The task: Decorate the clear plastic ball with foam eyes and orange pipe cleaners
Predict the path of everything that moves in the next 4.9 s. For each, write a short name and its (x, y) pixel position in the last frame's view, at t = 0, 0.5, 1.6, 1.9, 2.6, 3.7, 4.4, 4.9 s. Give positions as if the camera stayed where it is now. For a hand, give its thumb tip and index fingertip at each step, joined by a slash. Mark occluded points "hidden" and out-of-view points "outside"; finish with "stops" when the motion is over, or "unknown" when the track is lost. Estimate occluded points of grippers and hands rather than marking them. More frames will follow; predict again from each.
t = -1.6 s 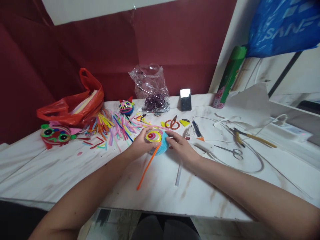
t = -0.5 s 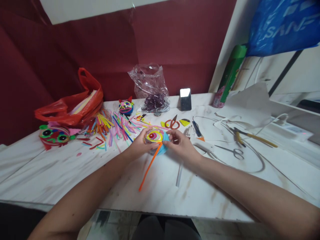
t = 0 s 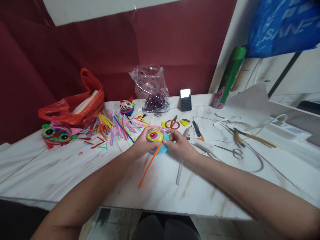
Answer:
right hand: (164, 140)/(166, 134) (167, 147)/(158, 144) (177, 126)/(183, 130) (181, 125)/(185, 130) (175, 131)/(175, 134) (170, 150)/(163, 151) (170, 148)/(162, 147) (171, 147)/(162, 147)

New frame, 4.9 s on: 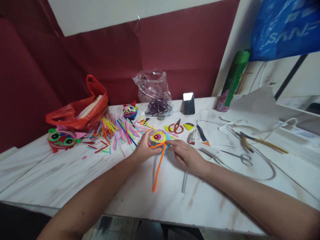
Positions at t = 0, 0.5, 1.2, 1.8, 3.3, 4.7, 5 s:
orange pipe cleaner: (161, 162) (156, 159) (155, 160) (172, 159) (168, 163) (161, 153) (164, 154)
right hand: (176, 152)/(167, 152) (180, 141)/(180, 142) (178, 139)/(175, 139) (172, 153)/(168, 133) (173, 142)/(171, 136) (178, 138)/(183, 145) (177, 143)/(173, 143)

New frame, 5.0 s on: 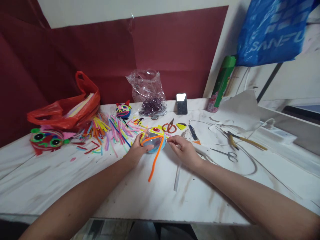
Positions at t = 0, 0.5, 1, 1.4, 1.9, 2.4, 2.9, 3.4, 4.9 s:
clear plastic ball with blue wrapping and foam eyes: (153, 141) (153, 143) (154, 141) (155, 140) (159, 141) (158, 143) (160, 141) (159, 143) (158, 143)
orange pipe cleaner: (158, 154) (154, 150) (154, 146) (154, 145) (158, 146) (158, 149) (159, 145) (159, 145) (155, 149)
left hand: (153, 146)/(148, 133) (154, 143)/(148, 133) (155, 148)/(143, 129) (152, 142)/(144, 129) (156, 143)/(150, 129) (155, 148)/(156, 131) (153, 144)/(154, 130) (153, 144)/(152, 137) (161, 150)/(148, 129)
right hand: (170, 143)/(166, 143) (170, 148)/(160, 143) (169, 148)/(160, 142) (168, 144)/(165, 139) (164, 142)/(163, 135) (163, 148)/(163, 136) (165, 145)/(163, 136) (165, 145)/(162, 142) (164, 145)/(162, 138)

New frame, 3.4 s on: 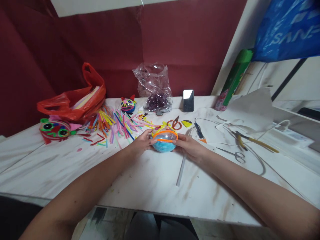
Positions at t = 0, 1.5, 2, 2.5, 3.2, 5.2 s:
orange pipe cleaner: (164, 140) (160, 144) (156, 139) (158, 141) (157, 137) (172, 134)
left hand: (158, 139)/(157, 132) (167, 145)/(154, 124) (158, 137)/(155, 127) unknown

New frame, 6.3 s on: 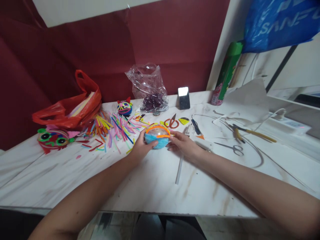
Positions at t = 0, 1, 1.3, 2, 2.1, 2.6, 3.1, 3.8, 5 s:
orange pipe cleaner: (164, 135) (158, 139) (156, 140) (156, 138) (156, 138) (156, 138) (156, 140) (155, 145) (150, 135)
left hand: (158, 141)/(150, 128) (150, 133)/(150, 125) (151, 132)/(152, 125) (148, 132)/(150, 124) (148, 133)/(150, 124) (148, 132)/(152, 125) (150, 136)/(157, 130) (162, 146)/(155, 125) (151, 135)/(149, 122)
right hand: (166, 137)/(167, 135) (164, 143)/(168, 137) unknown

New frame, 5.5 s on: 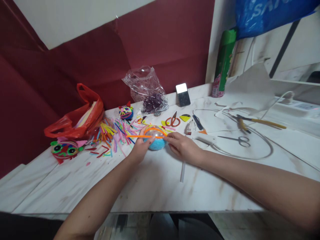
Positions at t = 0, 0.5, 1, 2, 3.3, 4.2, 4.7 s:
clear plastic ball with blue wrapping and foam eyes: (155, 139) (156, 140) (151, 136) (152, 139) (152, 137) (150, 134) (150, 135)
orange pipe cleaner: (150, 137) (151, 137) (146, 134) (148, 137) (148, 135) (144, 133) (145, 133)
white hot glue gun: (206, 139) (206, 139) (202, 138) (202, 140) (202, 140) (197, 137) (197, 139)
left hand: (154, 137)/(148, 125) (153, 136)/(148, 124) (148, 134)/(144, 124) (149, 137)/(146, 125) (148, 135)/(146, 124) (147, 132)/(142, 124) (147, 132)/(145, 124)
right hand: (170, 145)/(161, 140) (170, 145)/(161, 138) (192, 120)/(191, 121) (169, 149)/(159, 142) (170, 147)/(159, 136) (190, 133)/(193, 135) (199, 140)/(199, 137)

